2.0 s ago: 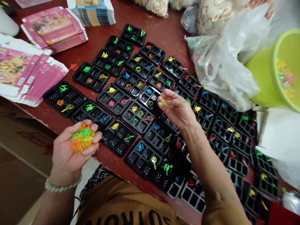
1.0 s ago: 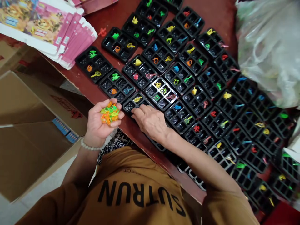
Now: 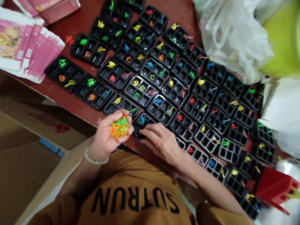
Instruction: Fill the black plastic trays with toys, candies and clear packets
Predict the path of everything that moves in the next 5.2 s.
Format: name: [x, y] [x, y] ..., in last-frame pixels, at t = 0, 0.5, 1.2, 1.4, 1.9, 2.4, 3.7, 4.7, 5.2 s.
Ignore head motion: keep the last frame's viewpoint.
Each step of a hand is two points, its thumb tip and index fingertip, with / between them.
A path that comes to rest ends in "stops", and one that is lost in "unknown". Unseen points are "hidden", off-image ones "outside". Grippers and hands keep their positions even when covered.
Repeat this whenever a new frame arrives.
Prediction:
bunch of orange, yellow and green plastic rings: [120, 128] [140, 130] [156, 121] [162, 116] [168, 109] [164, 113] [173, 111] [159, 112] [149, 117]
red-orange plastic ring: hidden hidden hidden [165, 116] [197, 58] [193, 60] stops
left hand: [124, 115]/[126, 113] [148, 114]/[150, 113] [165, 106]/[168, 107] [169, 102]/[170, 103] [176, 99]/[174, 99] [166, 103]/[172, 100] [177, 97]/[177, 100] [165, 99]/[165, 99] [155, 104]/[156, 104]
right hand: [142, 139]/[140, 131] [147, 132]/[142, 124] [165, 122]/[159, 121] [176, 115]/[171, 112] [204, 56]/[200, 58] [181, 108]/[175, 104] [183, 102]/[182, 93] [180, 84]/[176, 83] [167, 95]/[164, 92]

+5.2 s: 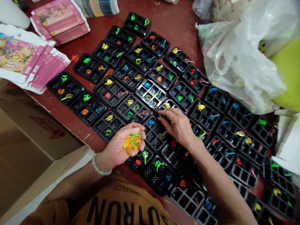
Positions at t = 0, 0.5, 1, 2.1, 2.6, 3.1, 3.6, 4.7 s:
bunch of orange, yellow and green plastic rings: [133, 142] [130, 144] [134, 146] [125, 155] [101, 143] [99, 140] [102, 143] [153, 176]
lime green plastic ring: hidden [183, 118] [168, 119] stops
green plastic ring: hidden hidden hidden [160, 136] hidden hidden hidden [148, 139]
left hand: [142, 129]/[142, 128] [138, 132]/[138, 130] [140, 134]/[144, 133] [134, 140]/[136, 142] [108, 131]/[109, 129] [105, 126]/[106, 126] [109, 127]/[110, 130] [166, 163]/[168, 164]
right hand: [160, 118]/[157, 113] [185, 118]/[186, 115] [164, 129]/[164, 126] [161, 136]/[159, 133] [142, 117]/[140, 115] [138, 104]/[141, 109] [134, 153]/[136, 154] [195, 148]/[193, 146]

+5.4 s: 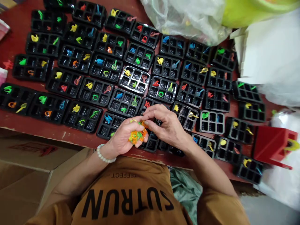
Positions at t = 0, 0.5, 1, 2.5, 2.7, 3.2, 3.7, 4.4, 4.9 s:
bunch of orange, yellow and green plastic rings: [137, 135] [135, 123] [134, 113] [143, 128] [143, 134] [141, 134] [141, 134] [129, 142] [100, 137]
orange plastic ring: [143, 124] [174, 73] [165, 73] stops
orange plastic ring: hidden hidden [144, 105] [172, 51] stops
orange plastic ring: hidden hidden hidden hidden hidden [151, 123] [150, 122] [160, 122] hidden
left hand: [146, 127]/[150, 122] [140, 114]/[148, 110] [136, 104]/[142, 97] [148, 114]/[156, 116] [151, 120]/[160, 119] [149, 122]/[155, 119] [152, 120]/[154, 119] [142, 130]/[142, 130] [110, 123]/[109, 121]
right hand: [145, 121]/[142, 121] [176, 71]/[173, 69] [147, 111]/[143, 103] [152, 123]/[148, 116] [154, 128]/[153, 124] [151, 130]/[155, 124] [151, 128]/[152, 125] [159, 123]/[161, 122] [136, 112]/[134, 112]

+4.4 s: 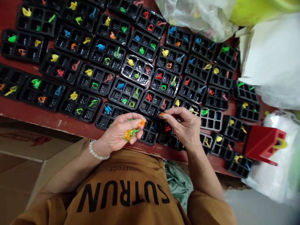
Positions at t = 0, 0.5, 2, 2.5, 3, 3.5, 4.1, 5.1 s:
bunch of orange, yellow and green plastic rings: [131, 133] [101, 125] [116, 134] [156, 162] [160, 139] [166, 141] [166, 136] [177, 146]
orange plastic ring: [161, 115] hidden [151, 112] stops
lime green plastic ring: hidden [133, 104] [141, 134] [140, 137] stops
orange plastic ring: hidden hidden [126, 122] [171, 155] [181, 145] hidden hidden hidden
green plastic ring: hidden hidden hidden hidden hidden hidden [188, 123] [180, 119]
left hand: [145, 120]/[145, 121] [112, 111]/[110, 110] [129, 121]/[128, 120] [174, 157]/[170, 157] [165, 127]/[176, 130] [172, 130]/[180, 131] [172, 128]/[180, 127] [184, 139]/[195, 139]
right hand: [162, 115]/[164, 114] [138, 103]/[136, 104] [145, 138]/[142, 134] [170, 156]/[173, 152] [176, 152]/[180, 149] [167, 151]/[173, 148] [194, 127]/[195, 123] [205, 154]/[206, 150]

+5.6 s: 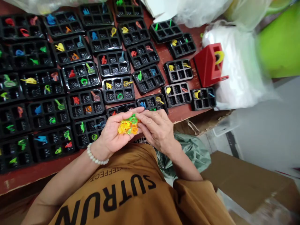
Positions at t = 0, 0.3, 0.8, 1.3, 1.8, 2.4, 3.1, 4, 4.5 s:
bunch of orange, yellow and green plastic rings: [128, 126] [137, 124] [142, 127] [144, 126] [148, 126] [146, 125] [138, 120] [128, 116] [129, 116]
green plastic ring: hidden hidden hidden hidden [166, 111] [181, 98] stops
green plastic ring: hidden hidden hidden hidden hidden [184, 95] [182, 75] stops
left hand: [133, 114]/[143, 106] [143, 113]/[152, 106] [148, 116]/[157, 111] [148, 114]/[156, 111] [152, 116]/[163, 113] [152, 116]/[161, 112] [141, 107]/[150, 102] [127, 99]/[141, 97] [128, 99]/[144, 96]
right hand: [141, 122]/[136, 115] [162, 115]/[158, 107] [210, 104]/[212, 98] [156, 120]/[153, 111] [171, 110]/[168, 106] [189, 96]/[187, 94] [186, 76]/[184, 74] [155, 82]/[151, 81] [139, 117]/[135, 114]

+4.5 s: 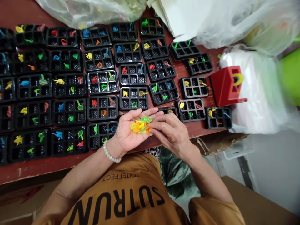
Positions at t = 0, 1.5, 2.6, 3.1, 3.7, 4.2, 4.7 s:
bunch of orange, yellow and green plastic rings: [141, 126] [107, 111] [118, 100] [120, 104] [113, 102] [107, 95] [108, 91]
orange plastic ring: hidden [133, 80] hidden hidden [125, 74] [125, 74] hidden
orange plastic ring: hidden [118, 107] [123, 80] [127, 83] hidden hidden hidden
left hand: [142, 110]/[157, 108] [109, 100]/[116, 93] [122, 81]/[125, 80] [126, 88]/[129, 89] [118, 86]/[117, 87] [108, 82]/[113, 75] [109, 80]/[115, 71]
right hand: [150, 129]/[147, 126] [135, 74]/[134, 74] [126, 83]/[124, 82] [131, 77]/[125, 79] [118, 91]/[113, 84] [129, 57]/[128, 54] [115, 86]/[113, 84]

